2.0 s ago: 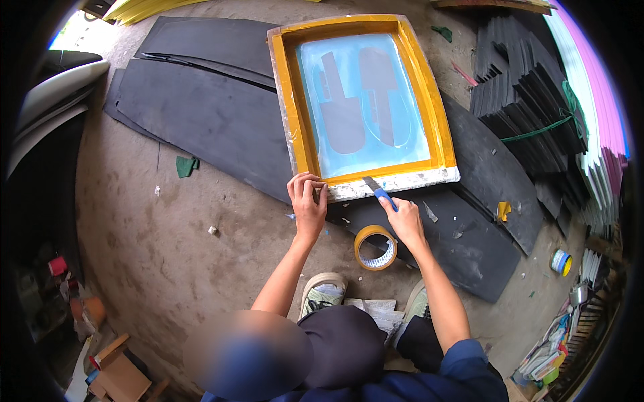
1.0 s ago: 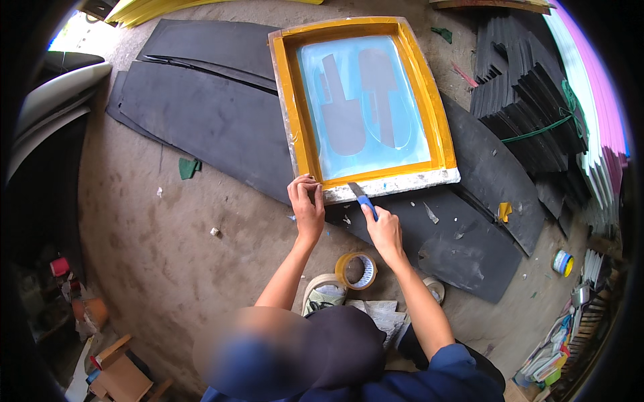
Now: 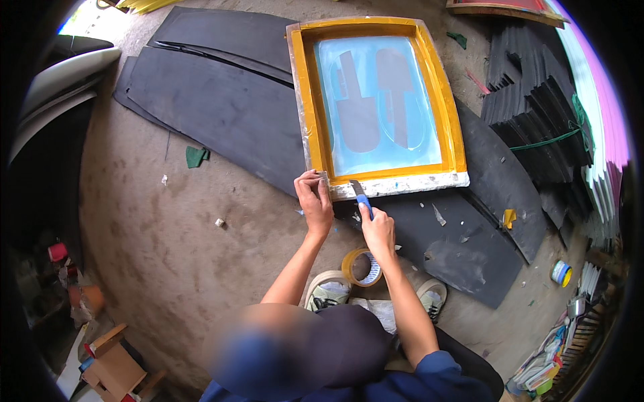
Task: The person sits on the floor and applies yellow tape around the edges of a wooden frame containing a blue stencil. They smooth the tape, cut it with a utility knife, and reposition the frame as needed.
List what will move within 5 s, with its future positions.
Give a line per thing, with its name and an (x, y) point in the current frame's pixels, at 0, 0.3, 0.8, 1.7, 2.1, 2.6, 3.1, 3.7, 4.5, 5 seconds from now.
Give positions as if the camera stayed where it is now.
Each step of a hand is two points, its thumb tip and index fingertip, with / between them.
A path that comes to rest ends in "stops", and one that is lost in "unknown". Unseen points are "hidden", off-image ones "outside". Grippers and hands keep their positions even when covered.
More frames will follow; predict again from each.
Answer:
blue utility knife: (365, 205) (348, 212) (382, 207) (374, 205) (375, 206) (371, 211) (389, 219) (404, 218) (388, 209) (370, 206)
left hand: (321, 180)/(318, 183) (320, 179)/(317, 182) (318, 179)/(316, 183) (320, 180)/(317, 184) (319, 179)/(316, 183) (318, 179)/(315, 184) (344, 186)/(334, 174) (364, 184)/(355, 182) (354, 182)/(348, 179) (313, 170)/(304, 162)
right hand: (362, 203)/(366, 218) (345, 211)/(351, 222) (380, 205)/(382, 217) (372, 203)/(375, 216) (372, 202)/(375, 217) (367, 208)/(367, 225) (388, 204)/(384, 224) (403, 206)/(399, 223) (383, 205)/(381, 213) (368, 202)/(370, 214)

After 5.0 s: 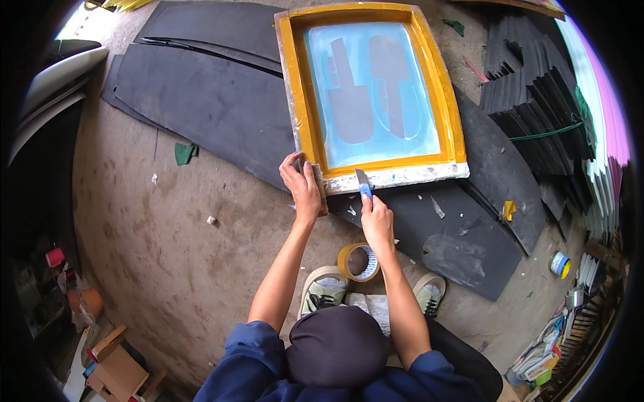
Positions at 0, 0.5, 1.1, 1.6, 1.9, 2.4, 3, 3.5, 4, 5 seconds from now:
blue utility knife: (367, 198) (366, 198) (363, 201) (375, 199) (370, 199) (368, 199) (363, 195) (359, 198) (349, 207) (343, 195)
right hand: (365, 194)/(367, 206) (363, 194)/(363, 206) (361, 198)/(361, 214) (371, 198)/(369, 211) (369, 197)/(369, 208) (367, 196)/(367, 208) (361, 192)/(360, 207) (355, 190)/(355, 206) (351, 202)/(352, 212) (342, 193)/(345, 203)

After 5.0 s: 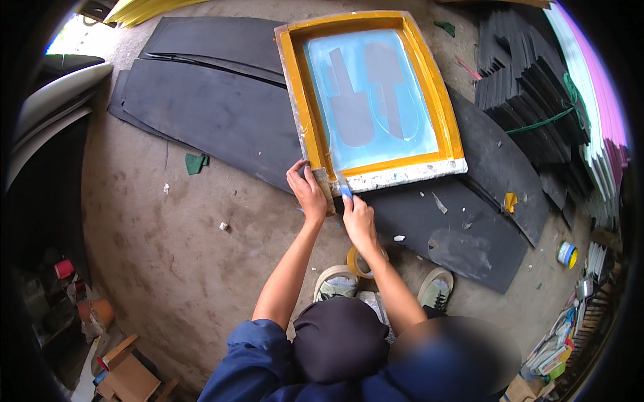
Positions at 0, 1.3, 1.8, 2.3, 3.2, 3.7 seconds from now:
yellow-taped wooden frame with blue stencil: (368, 99) (369, 97) (377, 93) (419, 56) (497, 40) (504, 63)
blue utility knife: (347, 197) (458, 223) stops
left hand: (307, 168)/(303, 163) (316, 180)/(294, 173) (328, 164)/(298, 163) (251, 61)/(277, 60) (385, 89)/(372, 93) (262, 79)/(279, 72)
right hand: (346, 195)/(349, 205) (380, 189)/(382, 164) (427, 175)/(436, 145) (423, 76)/(439, 45) (617, 155)/(602, 125) (495, 83)/(524, 61)

